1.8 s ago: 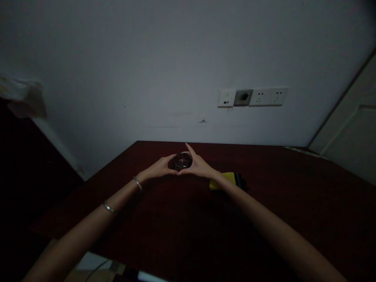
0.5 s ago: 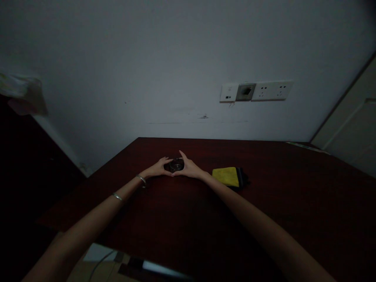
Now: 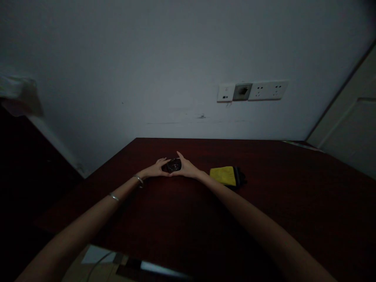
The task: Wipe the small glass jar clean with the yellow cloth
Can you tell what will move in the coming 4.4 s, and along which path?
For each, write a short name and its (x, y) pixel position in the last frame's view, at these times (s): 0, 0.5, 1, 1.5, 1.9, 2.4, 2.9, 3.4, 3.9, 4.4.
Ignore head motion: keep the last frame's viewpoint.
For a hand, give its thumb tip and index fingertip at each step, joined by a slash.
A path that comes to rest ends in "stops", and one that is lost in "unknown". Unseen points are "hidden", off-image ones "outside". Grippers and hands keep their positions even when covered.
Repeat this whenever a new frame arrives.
yellow cloth with dark trim: (225, 176) (225, 176) (227, 177) (229, 178) (229, 167) (215, 188) (189, 191) (168, 188) (169, 184) (169, 184)
left hand: (171, 176)/(171, 160) (167, 162)/(171, 149) (211, 178)/(217, 175) (217, 180)/(221, 170) (218, 170)/(217, 167) (208, 172)/(214, 166) (173, 176)/(178, 169) (151, 175)/(151, 174) (196, 153)/(194, 153) (228, 165)/(226, 157)
right hand: (170, 177)/(176, 151) (194, 175)/(189, 160) (230, 187)/(222, 179) (234, 175)/(227, 173) (237, 158)/(230, 158) (219, 178)/(210, 161) (201, 181)/(197, 163) (191, 190)/(186, 176) (228, 169)/(222, 163) (250, 168)/(249, 161)

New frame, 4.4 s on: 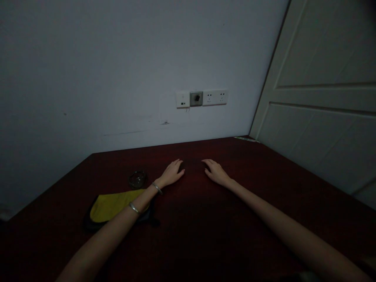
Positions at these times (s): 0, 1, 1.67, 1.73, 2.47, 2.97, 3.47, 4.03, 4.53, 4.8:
yellow cloth with dark trim: (117, 208) (117, 208) (117, 208) (117, 208) (116, 210) (115, 211) (118, 207) (129, 190) stops
left hand: (184, 170)/(183, 162) (182, 170)/(183, 165) (181, 172)/(183, 166) (182, 173)/(183, 166) (97, 199)/(105, 194) (92, 203)/(104, 193) (89, 202)/(95, 201) (103, 187)/(111, 185) (111, 180)/(117, 173) (108, 179)/(115, 174)
right hand: (202, 169)/(201, 162) (205, 169)/(200, 165) (204, 168)/(199, 164) (203, 169)/(196, 165) (142, 199)/(143, 189) (140, 196)/(143, 194) (145, 189)/(144, 190) (148, 173)/(148, 173) (137, 174)/(138, 168) (134, 175)/(136, 170)

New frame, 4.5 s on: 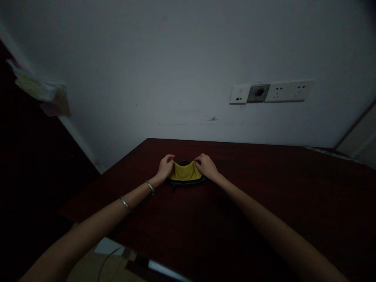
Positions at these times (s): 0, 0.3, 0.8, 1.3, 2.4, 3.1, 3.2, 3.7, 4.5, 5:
small round glass jar: (184, 163) (184, 163) (184, 162) (185, 161) (254, 163) (262, 167) (262, 167) (264, 168) (264, 171) (264, 171)
yellow cloth with dark trim: (186, 173) (185, 173) (186, 172) (186, 172) (251, 177) (256, 183) (255, 183) (252, 183) (248, 186) (255, 190)
left hand: (172, 162)/(175, 157) (169, 160)/(173, 157) (174, 157)/(181, 158) (177, 157)/(183, 156) (241, 157)/(246, 155) (248, 161)/(252, 161) (247, 162)/(251, 161) (247, 160)/(252, 164) (240, 177)/(242, 175) (249, 180)/(252, 180)
right hand: (193, 162)/(193, 157) (190, 163)/(191, 158) (188, 160)/(189, 158) (184, 158)/(185, 157) (265, 155)/(252, 157) (260, 164)/(258, 162) (260, 164)/(258, 162) (258, 163)/(256, 161) (264, 178)/(259, 170) (275, 183)/(268, 169)

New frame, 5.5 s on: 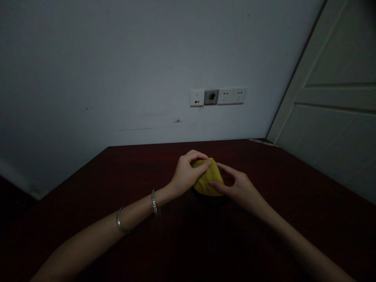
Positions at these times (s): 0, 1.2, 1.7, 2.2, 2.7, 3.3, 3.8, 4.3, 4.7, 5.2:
yellow cloth with dark trim: (208, 179) (206, 168) (221, 169) (207, 165) (207, 168) (202, 165) (201, 166) (200, 170) (200, 168) (202, 167)
left hand: (209, 163)/(210, 163) (207, 167)/(208, 166) (208, 168)/(204, 154) (206, 181)/(197, 159) (206, 181)/(198, 160) (206, 180)/(201, 164) stops
right hand: (211, 182)/(210, 163) (213, 179)/(206, 170) (217, 168)/(213, 159) (214, 166)/(206, 165) (217, 171)/(207, 171) (208, 169)/(205, 172) (206, 169)/(203, 172) (205, 170)/(201, 174) (205, 173)/(200, 175) (205, 175)/(199, 174)

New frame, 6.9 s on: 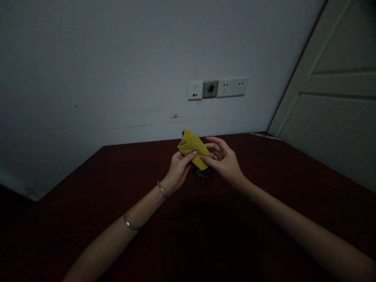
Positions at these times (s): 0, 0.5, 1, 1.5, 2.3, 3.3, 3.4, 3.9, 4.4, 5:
small round glass jar: (203, 172) (203, 172) (203, 168) (200, 170) (198, 170) (196, 169) (196, 169) (194, 168) stops
yellow cloth with dark trim: (194, 150) (165, 138) (165, 140) (168, 141) (184, 145) (200, 165) (199, 165) (193, 162) (192, 161) (194, 163)
left hand: (197, 152)/(196, 148) (167, 136)/(167, 134) (166, 137)/(165, 135) (169, 139)/(169, 138) (185, 145)/(185, 141) unknown
right hand: (202, 156)/(207, 140) (203, 184)/(210, 156) (197, 179)/(207, 156) (198, 184)/(200, 153) (201, 161)/(201, 144) (208, 165)/(197, 170) (207, 168)/(197, 173) (204, 170)/(197, 179) (201, 168)/(196, 176) (201, 167)/(202, 171)

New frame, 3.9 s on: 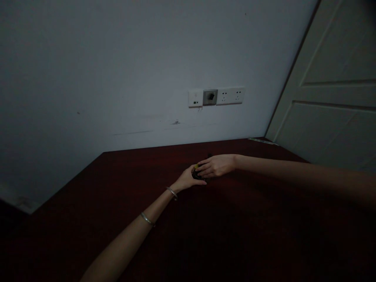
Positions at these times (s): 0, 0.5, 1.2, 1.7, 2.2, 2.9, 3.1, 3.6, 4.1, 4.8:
yellow cloth with dark trim: (199, 168) (197, 166) (198, 169) (202, 169) (207, 170) (221, 163) (221, 165) (224, 164) (224, 165) (222, 162)
left hand: (206, 184)/(201, 166) (205, 183)/(199, 167) (205, 183)/(199, 166) (207, 182)/(199, 166) (207, 183)/(198, 165) (205, 183)/(196, 163) (199, 185)/(200, 165) (206, 184)/(201, 168) (211, 186)/(199, 163) (210, 186)/(196, 159)
right hand: (209, 176)/(203, 185) (206, 173)/(201, 181) (206, 173)/(207, 177) (198, 178)/(199, 173) (208, 168)/(203, 170) (223, 167)/(217, 154) (224, 168)/(217, 156) (226, 168)/(220, 157) (223, 164)/(220, 158) (226, 165)/(215, 154)

